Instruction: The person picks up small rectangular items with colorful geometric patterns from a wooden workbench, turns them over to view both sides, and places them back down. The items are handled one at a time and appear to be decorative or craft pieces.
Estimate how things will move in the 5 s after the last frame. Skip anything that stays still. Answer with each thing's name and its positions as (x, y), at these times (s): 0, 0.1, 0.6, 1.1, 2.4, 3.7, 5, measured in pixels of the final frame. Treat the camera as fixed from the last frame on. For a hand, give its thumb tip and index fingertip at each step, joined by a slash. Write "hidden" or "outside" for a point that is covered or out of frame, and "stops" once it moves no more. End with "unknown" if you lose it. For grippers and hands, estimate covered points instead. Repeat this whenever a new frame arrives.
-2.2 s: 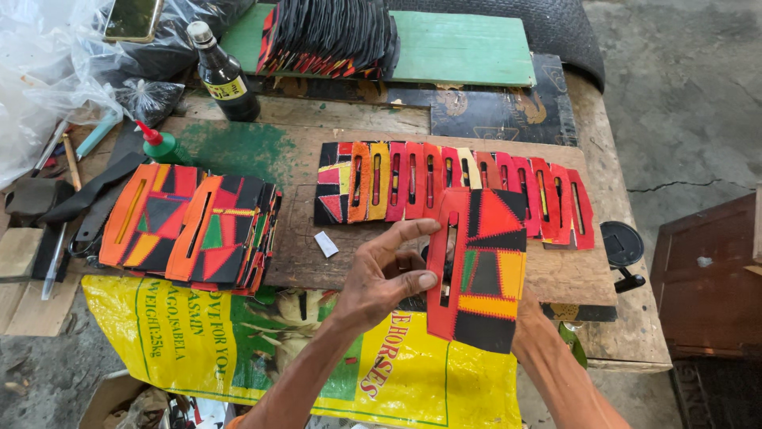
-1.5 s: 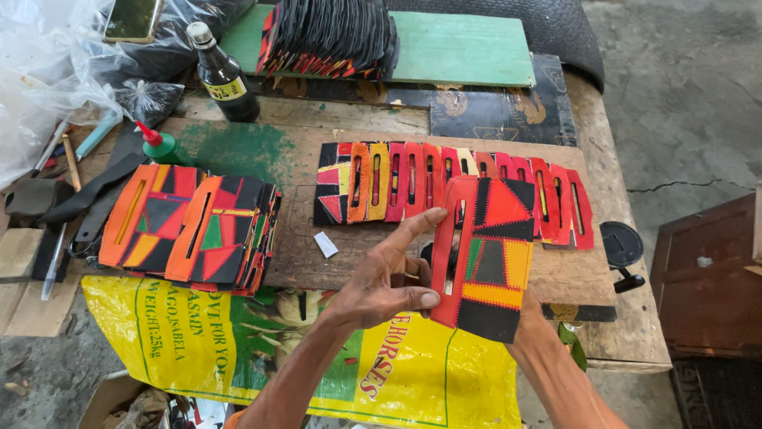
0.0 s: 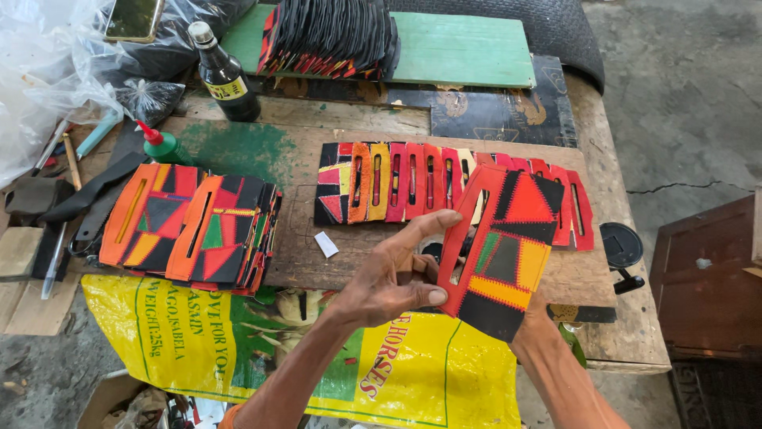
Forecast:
patchwork panel with red slotted strip: (500, 250) (498, 248) (510, 251) (525, 242) (511, 328) (504, 326) (466, 324)
left hand: (447, 299)/(453, 218) (448, 299)/(455, 215) (451, 290)/(460, 216) (450, 272)/(449, 257) (444, 264)/(446, 262) (441, 259)/(442, 256) (444, 260)/(444, 247)
right hand: (507, 250)/(477, 242) (501, 250)/(474, 244) (489, 242)/(474, 231) (472, 264)/(476, 245) (468, 268)/(464, 261) (471, 262)/(461, 257) (473, 267)/(459, 257)

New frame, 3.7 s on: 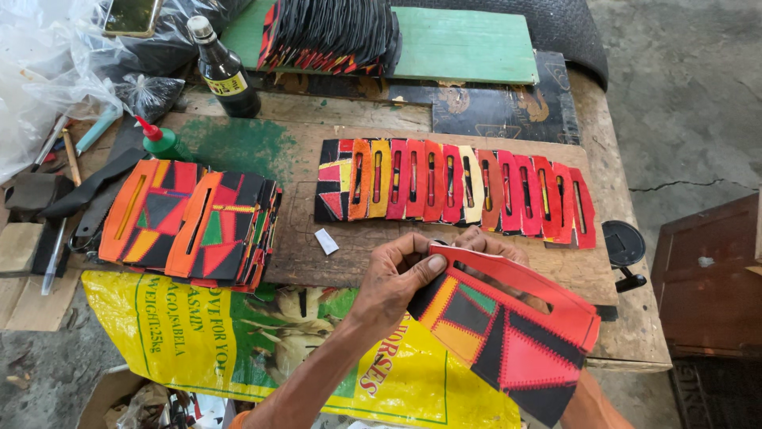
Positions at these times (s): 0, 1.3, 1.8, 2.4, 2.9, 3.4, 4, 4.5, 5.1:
patchwork panel with red slotted strip: (505, 328) (467, 325) (467, 322) (482, 324) (444, 256) (335, 162) (331, 175) stops
small black-stained dauber: hidden hidden hidden hidden (523, 252) (511, 269) (497, 263) (475, 254) hidden
left hand: (442, 261)/(444, 258) (446, 262)/(445, 248) (452, 256)/(448, 245) (482, 260)/(481, 250) (432, 208)/(437, 194) (325, 168)/(334, 164) (329, 222)/(339, 213) (250, 185)/(250, 153) (243, 196)/(250, 163)
right hand: (473, 264)/(462, 258) (474, 269)/(461, 259) (479, 268)/(462, 255) (509, 283)/(479, 263) (530, 262)/(524, 253) (521, 270)/(518, 262) (508, 267)/(504, 259) (477, 262)/(480, 254) (447, 251)/(443, 248)

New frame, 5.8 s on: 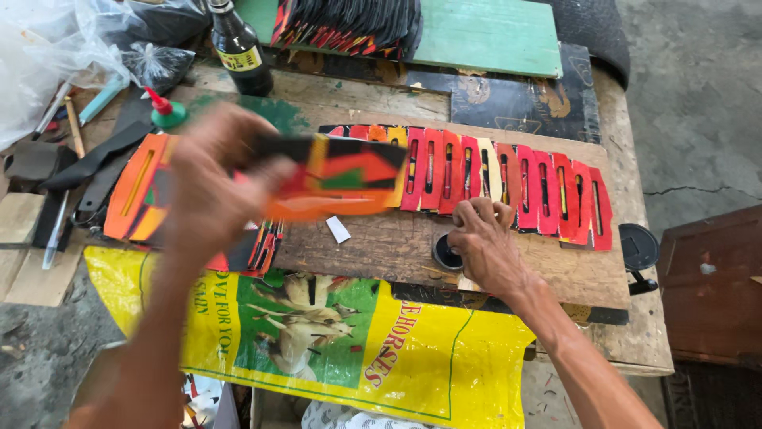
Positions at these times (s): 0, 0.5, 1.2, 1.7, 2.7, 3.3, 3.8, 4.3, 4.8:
patchwork panel with orange slotted strip: (327, 176) (352, 273) (448, 281) (455, 282) (456, 278) (457, 280) (458, 273) (460, 257) (474, 254)
left hand: (284, 171)/(273, 145) (337, 284)/(321, 253) (433, 303)/(432, 247) (443, 304)/(440, 247) (444, 302)/(440, 245) (446, 305)/(442, 247) (447, 298)/(441, 237) (451, 283)/(441, 230) (462, 296)/(455, 233)
right hand: (458, 246)/(457, 250) (461, 254)/(460, 253) (482, 250)/(475, 243) (493, 254)/(478, 242) (488, 250)/(479, 228) (486, 261)/(474, 240) (486, 274)/(471, 254) (484, 282)/(469, 265) (499, 259)/(484, 239)

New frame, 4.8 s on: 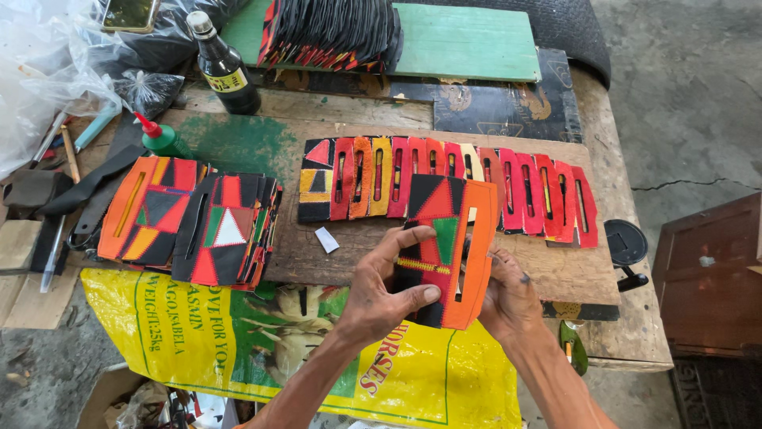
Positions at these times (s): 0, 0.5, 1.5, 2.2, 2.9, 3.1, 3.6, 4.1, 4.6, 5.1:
patchwork panel with orange slotted strip: (445, 251) (445, 245) (452, 232) (404, 203) (401, 205) (403, 205) (430, 225) (429, 224) (437, 237) (433, 224)
left hand: (441, 294)/(433, 234) (440, 288)/(432, 227) (441, 279)/(432, 226) (400, 252)/(382, 199) (396, 251)/(382, 206) (398, 255)/(384, 207) (426, 276)/(414, 223) (424, 274)/(412, 223) (428, 288)/(421, 235) (426, 276)/(416, 222)
right hand: (481, 257)/(466, 239) (479, 270)/(465, 252) (479, 260)/(466, 242) (452, 254)/(447, 252) (446, 248)/(439, 246) (448, 251)/(441, 246) (462, 256)/(445, 240) (461, 257)/(447, 246) (475, 244)/(460, 228) (462, 272)/(446, 262)

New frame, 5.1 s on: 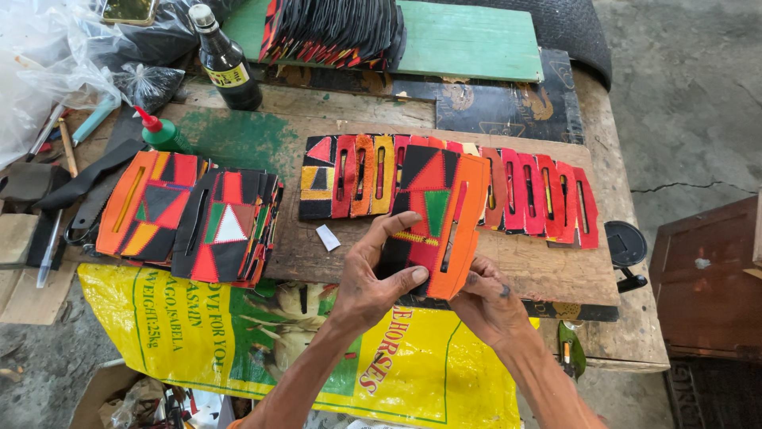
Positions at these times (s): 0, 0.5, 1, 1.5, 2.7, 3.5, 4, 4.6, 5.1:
patchwork panel with orange slotted strip: (436, 223) (454, 223) (488, 227) (505, 237) (532, 278) (509, 302) (495, 309) (498, 303) (479, 308)
left hand: (428, 275)/(418, 221) (430, 273)/(417, 228) (432, 269)/(426, 225) (437, 279)/(438, 211) (435, 282)/(455, 242) (437, 260)/(447, 237) (435, 279)/(456, 239) (440, 277)/(457, 236) (440, 272)/(452, 233)
right hand: (464, 271)/(447, 260) (468, 279)/(462, 255) (462, 276)/(461, 255) (460, 276)/(465, 252) (519, 259)/(506, 238) (527, 289)/(504, 274) (524, 293)/(499, 280) (519, 291)/(493, 281) (499, 278)/(472, 271)

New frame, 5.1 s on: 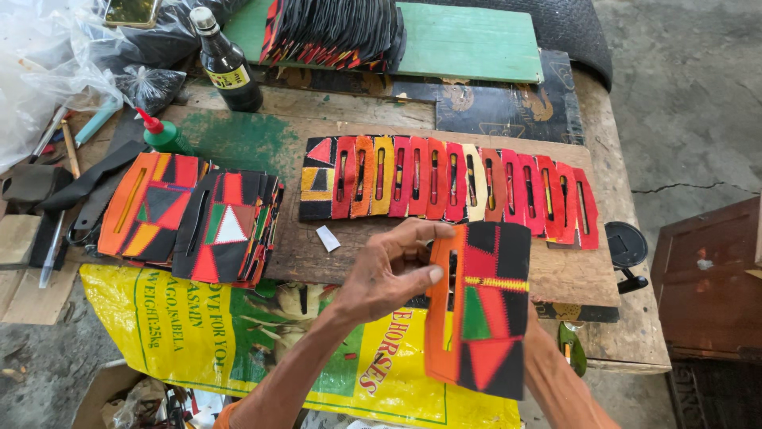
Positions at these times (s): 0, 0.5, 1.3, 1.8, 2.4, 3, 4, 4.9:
patchwork panel with orange slotted strip: (479, 309) (472, 307) (472, 309) (472, 308) (467, 289) (394, 238) (438, 281) (461, 298)
left hand: (439, 273)/(451, 234) (435, 287)/(448, 230) (439, 291)/(450, 233) (437, 292)/(452, 234) (433, 281)/(444, 213) (384, 244)/(385, 174) (414, 281)/(426, 204) (426, 290)/(432, 224)
right hand: (499, 278)/(472, 272) (489, 268)/(462, 265) (493, 270)/(464, 268) (484, 268)/(461, 267) (473, 245)/(459, 243) (442, 253)/(439, 249) (454, 241)/(441, 227) (467, 261)/(441, 253)

